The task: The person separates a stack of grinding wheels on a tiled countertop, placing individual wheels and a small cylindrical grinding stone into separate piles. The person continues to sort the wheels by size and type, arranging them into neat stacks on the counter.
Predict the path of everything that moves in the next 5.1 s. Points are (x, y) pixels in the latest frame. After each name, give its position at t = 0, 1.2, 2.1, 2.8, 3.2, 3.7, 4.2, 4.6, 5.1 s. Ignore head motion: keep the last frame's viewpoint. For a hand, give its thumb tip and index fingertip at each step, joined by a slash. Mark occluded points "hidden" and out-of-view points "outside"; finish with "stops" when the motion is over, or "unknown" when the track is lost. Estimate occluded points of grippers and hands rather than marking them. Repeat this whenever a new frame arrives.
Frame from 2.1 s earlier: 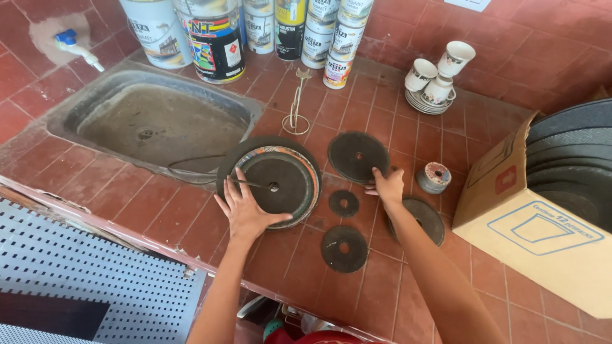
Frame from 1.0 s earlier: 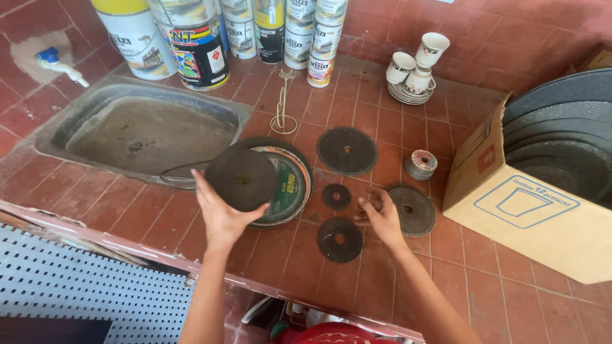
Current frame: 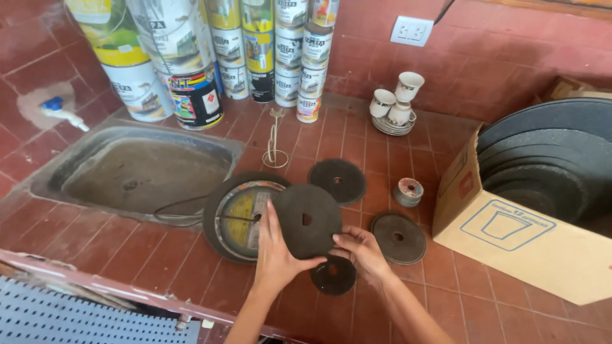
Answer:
dark brownish medium grinding wheel: (306, 220) (390, 234) stops
black grinding wheel with worn green and yellow label: (247, 217) (247, 217) (242, 217) (172, 207) (212, 214) (288, 215) (294, 227) (366, 167) (339, 172)
left hand: (325, 259)/(268, 203) (274, 263)/(215, 226) (214, 234)/(200, 227) (128, 246)/(108, 218) (160, 204)/(186, 188) (252, 204)/(269, 200) (255, 219)/(264, 221) (255, 229)/(269, 223) (245, 242)/(257, 235)
right hand: (335, 237)/(334, 234) (304, 217)/(305, 204) (299, 227)/(301, 208) (260, 221)/(269, 201) (297, 219)/(309, 210) (348, 231)/(348, 220) (335, 263)/(336, 256) (383, 196)/(385, 191) (361, 187)/(359, 186)

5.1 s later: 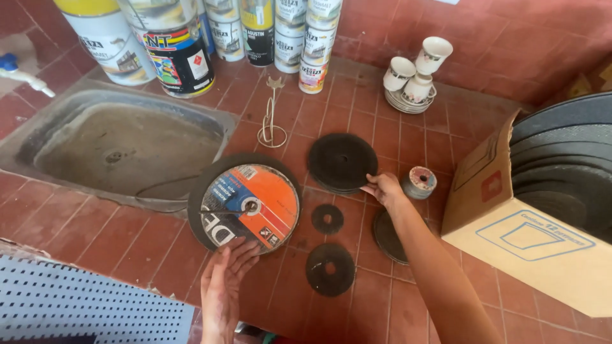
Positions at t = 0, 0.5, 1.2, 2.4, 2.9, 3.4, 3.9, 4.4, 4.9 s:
dark grey medium grinding wheel: (337, 170) (337, 170) (337, 170) (337, 170) (343, 169) (345, 178) (337, 172) (282, 149) (272, 167)
black grinding wheel with worn green and yellow label: (342, 160) (340, 165) (343, 164) (376, 136) (368, 140) (369, 146) (369, 146) (359, 148) (357, 148)
thin light grey cutting disc: hidden hidden hidden hidden hidden (351, 188) (351, 188) (351, 188) (343, 178)
left hand: (227, 250)/(243, 238) (289, 234)/(299, 225) (324, 158)/(306, 169) (332, 177)/(314, 166) (320, 168)/(311, 171) (323, 171)/(309, 168) (320, 169)/(303, 172) (256, 158)/(251, 156) (244, 177)/(241, 176)
right hand: (366, 175)/(364, 172) (366, 176)/(368, 173) (376, 179)/(385, 171) (394, 150)/(397, 156) (373, 168)/(378, 163) (371, 180)/(381, 175) (355, 179)/(358, 173) (345, 164)/(358, 146) (340, 173)/(354, 146)

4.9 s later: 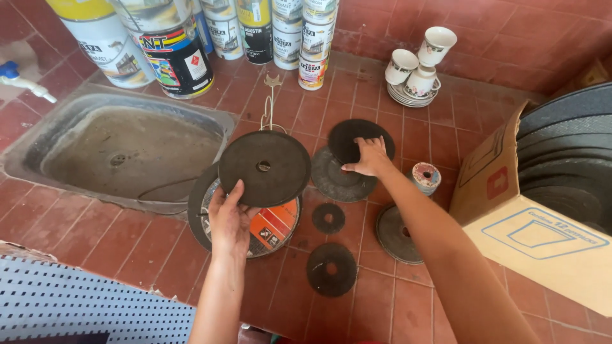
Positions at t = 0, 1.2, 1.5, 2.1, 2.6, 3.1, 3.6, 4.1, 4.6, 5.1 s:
dark grey medium grinding wheel: (264, 167) (292, 166) (305, 168) (314, 148) (291, 155) (301, 151) stops
black grinding wheel with worn green and yellow label: (360, 142) (376, 160) stops
worn grey cutting disc with orange label: (262, 222) (262, 222) (262, 222) (262, 222) (262, 222) (262, 222) (262, 222) (248, 206) (228, 213) (158, 191)
cream wire stand with heart and star: (271, 105) (271, 105) (271, 105) (271, 105) (271, 105) (255, 110) (251, 107) stops
left hand: (240, 177)/(238, 176) (270, 176)/(266, 173) (280, 174)/(266, 172) (210, 231)/(208, 221) (204, 257)/(206, 246) (211, 259)/(207, 245) (219, 255)/(199, 234) (202, 239)/(196, 224) (168, 243)/(170, 235) (67, 244)/(73, 213)
right hand: (342, 169)/(356, 141) (341, 151)/(342, 150) (332, 166)/(330, 158) (333, 147)/(343, 143) (291, 141)/(303, 141) (247, 136)/(247, 130) (280, 185)/(284, 173) (287, 182)/(287, 178) (279, 188)/(280, 176) (241, 155)/(239, 136)

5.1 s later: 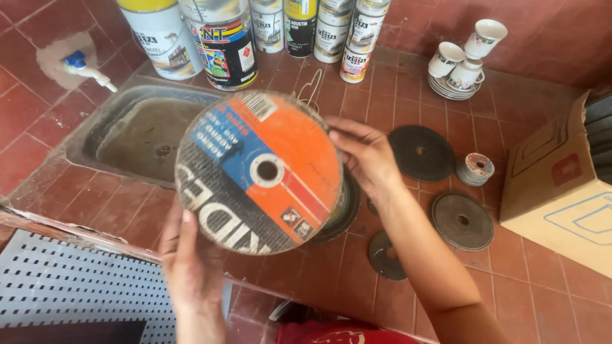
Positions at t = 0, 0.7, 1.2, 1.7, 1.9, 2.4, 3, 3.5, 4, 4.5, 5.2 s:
worn grey cutting disc with orange label: (266, 170) (349, 199) (417, 183) (377, 204) (372, 203) (414, 155) (421, 153) (426, 152) (425, 154) (424, 156) (434, 129)
large grinding wheel with orange label: hidden (293, 162) (341, 205) (306, 198) (308, 195) (327, 211) (328, 231) (319, 241) stops
left hand: (189, 218)/(185, 190) (289, 177)/(297, 180) (308, 191)/(314, 197) (317, 208)/(307, 202) (319, 208)/(311, 208) (295, 231)/(282, 220) (294, 254)/(278, 240) (281, 267)/(269, 255) (285, 265)/(274, 255) (282, 264)/(274, 252) (270, 267)/(273, 253)
right hand: (331, 138)/(327, 120) (385, 202)/(385, 193) (454, 227)/(450, 222) (407, 257)/(419, 231) (417, 244)/(406, 231) (429, 183)/(429, 179) (438, 177)/(446, 172) (452, 169)/(459, 170) (448, 174)/(454, 173) (448, 177)/(455, 174) (459, 144)/(457, 144)

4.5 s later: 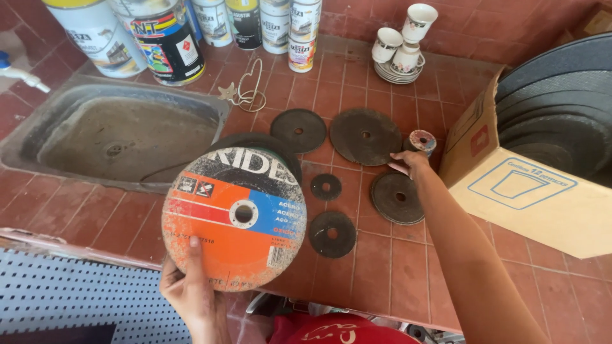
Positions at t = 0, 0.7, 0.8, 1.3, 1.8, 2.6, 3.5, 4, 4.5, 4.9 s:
worn grey cutting disc with orange label: (366, 136) (371, 109) (371, 95) (351, 101) (424, 200) (472, 270) (489, 305) stops
large grinding wheel with orange label: (240, 215) (239, 214) (238, 217) (215, 219) (286, 194) (360, 235) (510, 267) (467, 271) stops
left hand: (193, 239)/(190, 230) (179, 242)/(190, 231) (185, 242)/(188, 229) (170, 245)/(159, 237) (246, 197)/(240, 187) (330, 242)/(322, 230) (414, 287)/(402, 262) (436, 270)/(411, 253) (439, 267)/(410, 256) (442, 273)/(415, 257)
right hand: (390, 155)/(398, 152) (395, 122)/(395, 123) (396, 107)/(395, 108) (379, 122)/(376, 120) (467, 240)/(460, 231) (506, 304)/(497, 324) (556, 327)/(538, 301) (477, 329)/(497, 284) (473, 331)/(502, 281) (472, 331)/(501, 281)

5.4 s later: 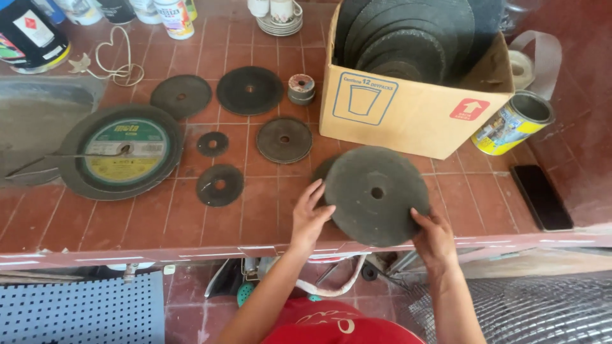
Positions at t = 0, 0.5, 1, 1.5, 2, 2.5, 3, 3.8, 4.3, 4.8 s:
worn grey cutting disc with orange label: (323, 174) (323, 174) (349, 196) (288, 163) (248, 87) (241, 87) (299, 159) (345, 199) stops
large grinding wheel with orange label: (377, 194) (445, 198) stops
left hand: (335, 208)/(317, 180) (298, 193)/(287, 178) (245, 213)/(239, 200) (147, 213)/(137, 200) (57, 209)/(49, 197) (65, 200)/(51, 187) (120, 186)/(87, 174) (63, 184)/(51, 175) (81, 177)/(59, 171) (39, 178)/(48, 173)
right hand: (413, 209)/(417, 195) (476, 212)/(496, 205) (345, 249)/(346, 201) (298, 216)/(291, 173) (238, 117)/(247, 91) (230, 117)/(239, 93) (288, 214)/(296, 165) (238, 174)/(243, 150) (158, 130)/(164, 118) (168, 128)/(169, 126)

